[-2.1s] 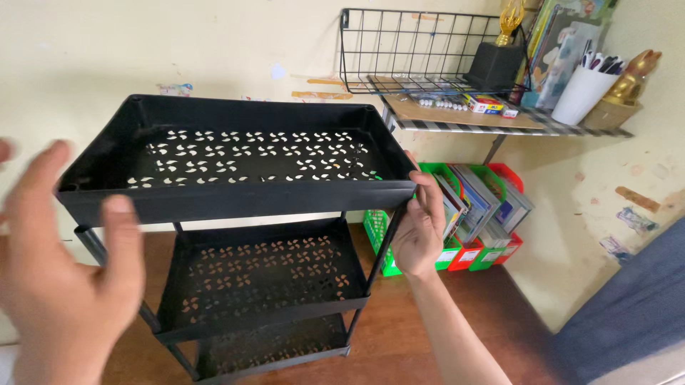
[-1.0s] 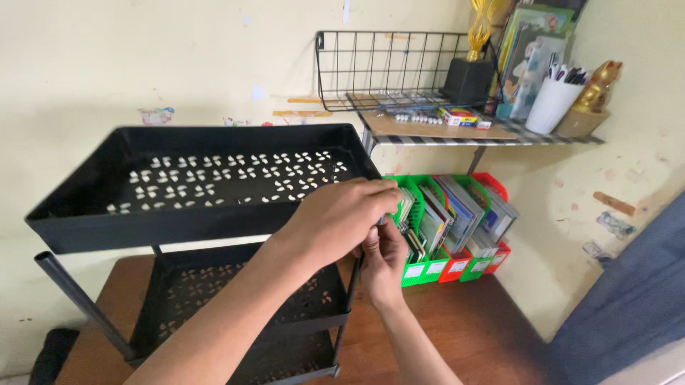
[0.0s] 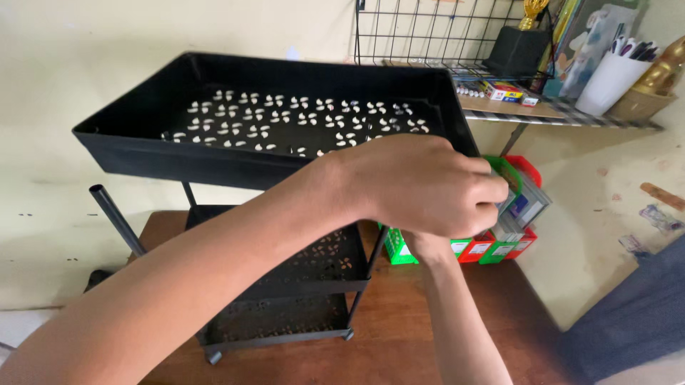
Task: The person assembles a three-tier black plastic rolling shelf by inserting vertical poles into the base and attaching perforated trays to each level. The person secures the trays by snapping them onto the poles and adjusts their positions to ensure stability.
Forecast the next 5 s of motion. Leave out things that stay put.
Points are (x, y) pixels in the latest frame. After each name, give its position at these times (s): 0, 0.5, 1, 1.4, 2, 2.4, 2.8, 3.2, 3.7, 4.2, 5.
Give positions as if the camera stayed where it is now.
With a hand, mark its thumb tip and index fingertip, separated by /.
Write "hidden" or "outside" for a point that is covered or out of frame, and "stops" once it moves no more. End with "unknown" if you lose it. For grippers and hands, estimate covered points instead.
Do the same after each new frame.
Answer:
black perforated plastic tray: (284, 123) (253, 120) (252, 113) (248, 128) (240, 131) (238, 138) (237, 137) (236, 143) (238, 144) (245, 132) (248, 128)
black rolling shelf frame with poles and wheels: (300, 262) (286, 254) (288, 264) (290, 259) (290, 251) (289, 255) (288, 254) (261, 255) (264, 255) (264, 240) (259, 236)
left hand: (458, 210)/(447, 207) (434, 209)/(439, 207) (414, 183)/(398, 164) (405, 195)/(384, 174) (399, 192)/(387, 168) (403, 194)/(389, 169) (403, 187)/(390, 168) (414, 169)/(405, 146) (410, 174)/(404, 161) (412, 173)/(409, 151) (377, 167)/(362, 175)
right hand: (393, 213)/(393, 189) (461, 170)/(399, 163) (424, 124)/(392, 136) (409, 130)/(374, 144) (404, 131)/(371, 146) (416, 170)/(378, 173) (409, 196)/(382, 200) (405, 205)/(387, 184) (401, 210)/(384, 192) (414, 192)/(389, 177) (380, 160)/(356, 152)

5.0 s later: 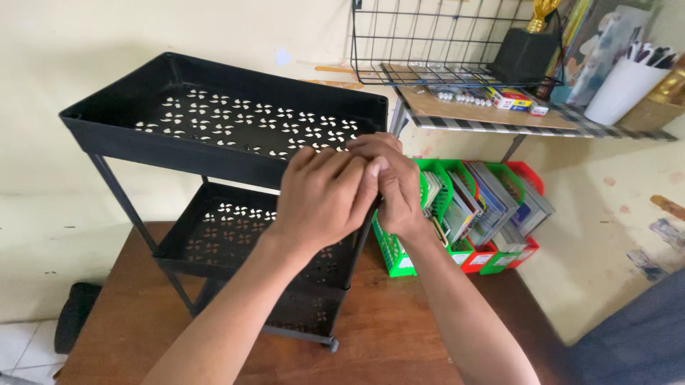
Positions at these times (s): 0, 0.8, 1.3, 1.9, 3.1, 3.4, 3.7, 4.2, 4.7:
black perforated plastic tray: (238, 123) (250, 129) (259, 129) (258, 127) (252, 123) (256, 124) (258, 133) (256, 131) (251, 132)
left hand: (377, 168)/(361, 176) (304, 175)/(277, 132) (105, 150)/(119, 138) (114, 166)/(121, 143) (63, 156)/(121, 157) (42, 128)/(112, 159) (50, 117)/(111, 155) (47, 114)/(107, 149) (35, 121)/(97, 144)
right hand: (380, 160)/(355, 151) (393, 180)/(381, 149) (342, 192)/(397, 143) (363, 180)/(400, 142) (421, 168)/(416, 133) (394, 142)/(380, 132) (381, 128)/(366, 125) (350, 146)/(340, 142) (354, 149)/(347, 140)

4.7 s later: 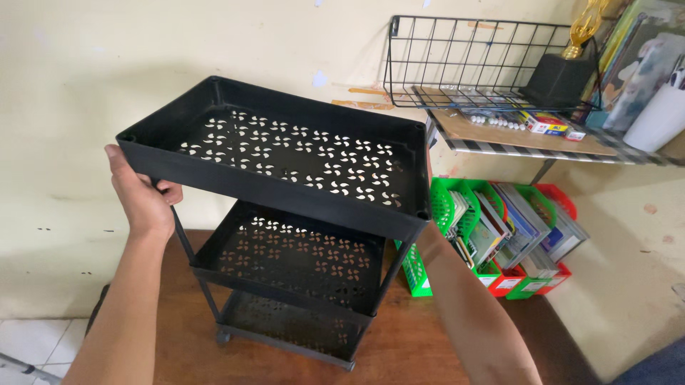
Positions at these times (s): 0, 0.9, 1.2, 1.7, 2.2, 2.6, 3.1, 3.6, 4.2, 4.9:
black perforated plastic tray: (289, 157) (290, 161) (283, 152) (287, 151) (265, 153) (275, 140) (266, 135) (255, 137) (275, 133) (276, 152)
black rolling shelf frame with poles and wheels: (291, 260) (315, 276) (283, 260) (286, 252) (245, 259) (285, 281) (261, 273) (276, 314) (302, 260) (277, 282)
left hand: (105, 147)/(152, 167) (328, 235)/(332, 216) (433, 224)/(428, 206) (430, 228)/(429, 209) (363, 255)/(344, 242) (224, 201)/(228, 196) (175, 167)/(205, 173) (328, 207)/(311, 167) (260, 162)/(237, 161) (155, 140)/(145, 166)
right hand: (384, 175)/(377, 166) (445, 201)/(428, 176) (441, 211)/(415, 191) (445, 214)/(417, 196) (410, 169)/(394, 156) (378, 183)/(370, 165) (344, 196)/(348, 170) (324, 214)/(320, 176) (367, 159)/(370, 130) (397, 196)/(409, 151)

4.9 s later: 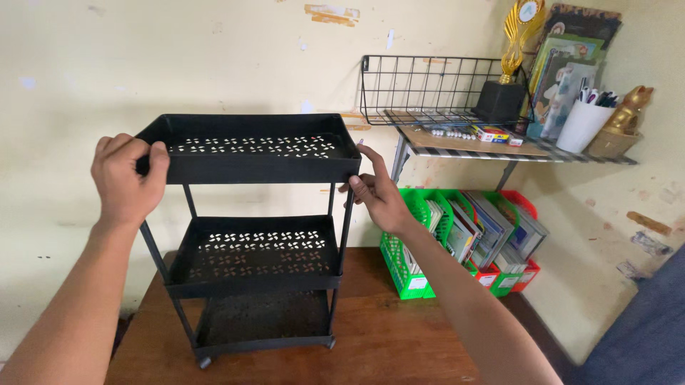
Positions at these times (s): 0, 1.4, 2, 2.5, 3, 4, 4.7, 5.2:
black perforated plastic tray: (255, 150) (228, 148) (233, 151) (228, 153) (229, 153) (217, 147) (232, 141) (269, 139)
black rolling shelf frame with poles and wheels: (259, 255) (243, 266) (246, 261) (220, 243) (216, 225) (230, 253) (242, 243) (256, 258)
left hand: (160, 145)/(151, 165) (304, 183)/(295, 177) (297, 200)/(293, 190) (301, 196)/(296, 187) (302, 206)/(300, 202) (282, 198)/(277, 193) (160, 160)/(174, 162) (260, 166)/(262, 153)
right hand: (351, 180)/(360, 146) (278, 245)/(318, 180) (281, 231)/(315, 178) (282, 196)/(278, 167) (279, 206)/(272, 184) (345, 143)/(338, 129) (285, 184)/(274, 161) (279, 206)/(269, 174)

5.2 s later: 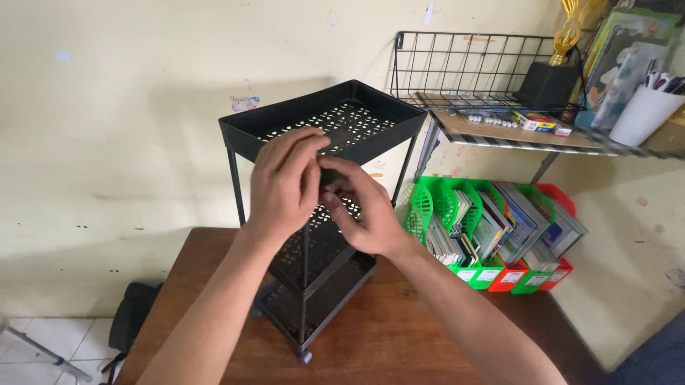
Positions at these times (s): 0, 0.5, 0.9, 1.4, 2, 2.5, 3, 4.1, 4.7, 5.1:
black perforated plastic tray: (326, 126) (327, 133) (320, 144) (325, 150) (335, 140) (307, 137) (302, 136) (299, 136) (297, 128) (293, 132)
black rolling shelf frame with poles and wheels: (310, 248) (325, 237) (314, 254) (324, 250) (342, 248) (308, 242) (298, 251) (306, 249) (271, 221) (294, 253)
left hand: (316, 154)/(319, 141) (292, 161)/(283, 157) (217, 130)/(220, 129) (222, 145)/(227, 126) (347, 195)/(335, 176) (209, 153)/(227, 158) (327, 198)/(312, 169) (330, 162)/(324, 135) (340, 179)/(348, 163) (336, 182)/(336, 151)
right hand: (333, 196)/(325, 163) (405, 144)/(412, 120) (430, 176)/(428, 165) (414, 190)/(415, 185) (374, 200)/(374, 179) (362, 181)/(351, 169) (325, 227)/(324, 167) (326, 188)/(322, 171) (326, 198)/(317, 176) (332, 200)/(318, 178)

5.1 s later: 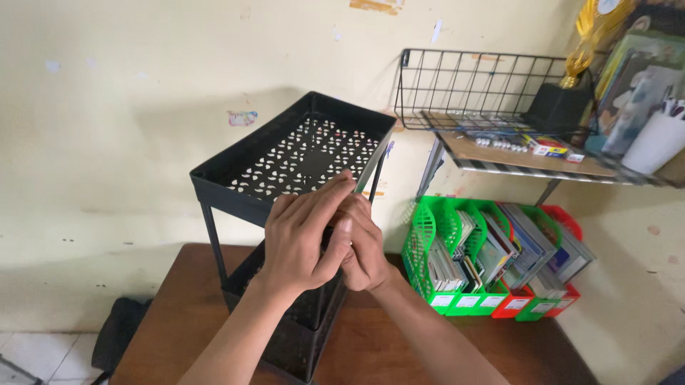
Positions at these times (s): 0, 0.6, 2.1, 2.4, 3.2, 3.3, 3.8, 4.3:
black perforated plastic tray: (300, 160) (289, 153) (307, 166) (308, 166) (330, 167) (325, 168) (306, 158) (296, 156)
black rolling shelf frame with poles and wheels: (294, 299) (296, 256) (307, 278) (304, 277) (330, 288) (324, 285) (295, 272) (296, 278)
left hand: (345, 222)/(347, 184) (280, 210)/(276, 201) (180, 160)/(180, 141) (402, 214)/(389, 177) (310, 228)/(294, 215) (275, 218)/(266, 208) (242, 182)/(247, 166) (346, 201)/(335, 191)
right hand: (339, 236)/(325, 210) (390, 167)/(389, 145) (415, 204)/(412, 201) (448, 193)/(434, 183) (451, 177)/(439, 157) (432, 184)/(417, 163) (342, 204)/(338, 180) (328, 241)/(343, 182)

